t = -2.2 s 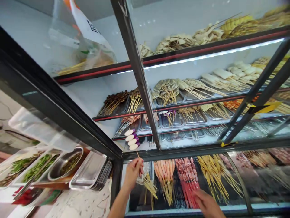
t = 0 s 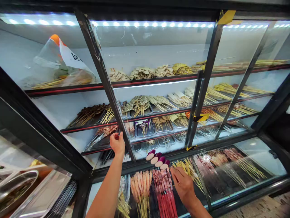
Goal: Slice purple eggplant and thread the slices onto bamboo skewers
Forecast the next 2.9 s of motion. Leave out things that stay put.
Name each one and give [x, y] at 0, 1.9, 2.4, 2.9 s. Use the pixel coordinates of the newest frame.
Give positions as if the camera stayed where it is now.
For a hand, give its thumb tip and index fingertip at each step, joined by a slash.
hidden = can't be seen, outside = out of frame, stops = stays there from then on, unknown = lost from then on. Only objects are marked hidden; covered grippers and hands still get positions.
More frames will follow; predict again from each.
skewer of four eggplant slices: [159, 160] hidden [153, 167] [264, 178]
sliding glass fridge door: [156, 94] [140, 111] [156, 103] [173, 94]
left hand: [122, 133]/[118, 132] [78, 151]/[76, 149] unknown

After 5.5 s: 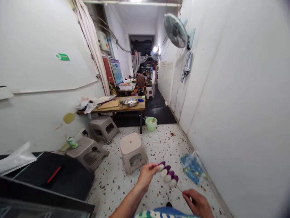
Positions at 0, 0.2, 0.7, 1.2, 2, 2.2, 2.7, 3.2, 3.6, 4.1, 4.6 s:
skewer of four eggplant slices: [169, 175] [160, 136] [152, 112] [145, 103] [140, 101] stops
bamboo skewer: hidden hidden hidden hidden hidden hidden [135, 96] [132, 94] [132, 95] [133, 89] [131, 93]
left hand: [160, 166]/[160, 166] [155, 125]/[154, 127] [147, 106]/[147, 108] [138, 99]/[138, 101] [133, 100]/[133, 100] [132, 99]/[133, 99] [131, 96]/[130, 96] stops
right hand: [184, 197]/[181, 197] [172, 139]/[170, 142] [157, 109]/[157, 112] [147, 102]/[147, 103] [141, 99]/[142, 101] [138, 96]/[139, 97] [134, 95]/[134, 96] [132, 94]/[131, 95] [132, 95]/[131, 95] [133, 90]/[132, 90] [132, 93]/[131, 93]

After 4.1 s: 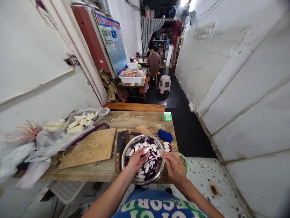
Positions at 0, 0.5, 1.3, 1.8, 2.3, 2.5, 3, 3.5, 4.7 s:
bamboo skewer: [160, 155] [153, 172] [160, 160] [157, 161] [157, 162] [157, 161] [158, 159] [157, 157] [166, 154]
eggplant slice: [146, 150] [147, 152] [143, 144] [146, 144] [147, 144] [148, 145] [149, 144] [148, 144] [158, 142]
left hand: [146, 152]/[145, 148] [149, 151]/[148, 150] [142, 146]/[141, 144] [143, 145]/[142, 144] [144, 145]/[143, 144] [145, 145]/[145, 144] [147, 145]/[146, 144] [146, 145]/[144, 144] [144, 153]/[142, 153]
right hand: [164, 161]/[159, 159] [156, 173]/[151, 173] [164, 169]/[160, 160] [163, 170]/[156, 162] [163, 171]/[157, 163] [163, 172]/[157, 163] [163, 166]/[158, 159] [160, 162]/[154, 155] [162, 146]/[159, 145]

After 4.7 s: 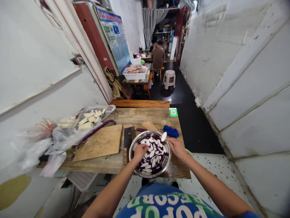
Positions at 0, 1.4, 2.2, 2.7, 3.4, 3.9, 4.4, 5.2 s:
bamboo skewer: [173, 149] [164, 153] stops
eggplant slice: [164, 137] [157, 146] stops
left hand: [150, 148]/[148, 147] [145, 143]/[144, 142] [145, 143]/[144, 141] [146, 143]/[145, 141] [147, 142]/[146, 141] [146, 142]/[145, 141] [148, 142]/[147, 140] [150, 143]/[148, 142]
right hand: [168, 142]/[165, 140] [162, 151]/[158, 149] stops

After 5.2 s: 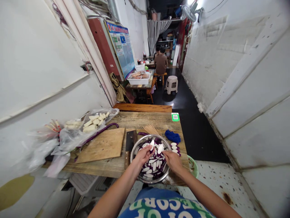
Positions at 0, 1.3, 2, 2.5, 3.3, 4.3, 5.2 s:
bamboo skewer: [166, 156] [167, 156] [168, 157] [171, 154] [179, 157] [171, 162] [171, 162]
eggplant slice: [160, 150] [162, 148] [163, 149] [165, 147] [172, 151] [166, 156] [165, 156]
eggplant slice: [152, 145] [157, 146] [158, 144] [161, 145] [168, 149] [161, 155] [161, 155]
left hand: [152, 147]/[150, 145] [157, 146]/[156, 145] [159, 146]/[158, 144] [158, 146]/[158, 146] [157, 164]/[157, 161] [153, 150]/[155, 152] [151, 151]/[150, 147]
right hand: [165, 154]/[161, 153] [166, 154]/[161, 153] [166, 153]/[163, 156] [169, 151]/[167, 156] [175, 155]/[173, 159] [169, 160]/[167, 163] [169, 160]/[167, 164]

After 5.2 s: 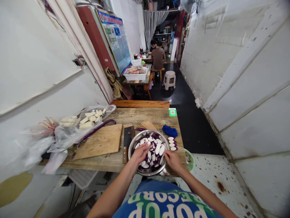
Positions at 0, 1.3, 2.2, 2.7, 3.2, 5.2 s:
eggplant slice: [158, 149] [158, 148] [158, 147] [158, 147] [158, 146] [163, 145]
eggplant slice: [148, 144] [150, 141] [150, 141] [151, 143] [152, 142] [159, 144]
left hand: [148, 145]/[147, 142] [149, 143]/[148, 142] [151, 143]/[150, 142] [151, 144]/[151, 143] [152, 142]/[152, 141] [149, 148]/[149, 148]

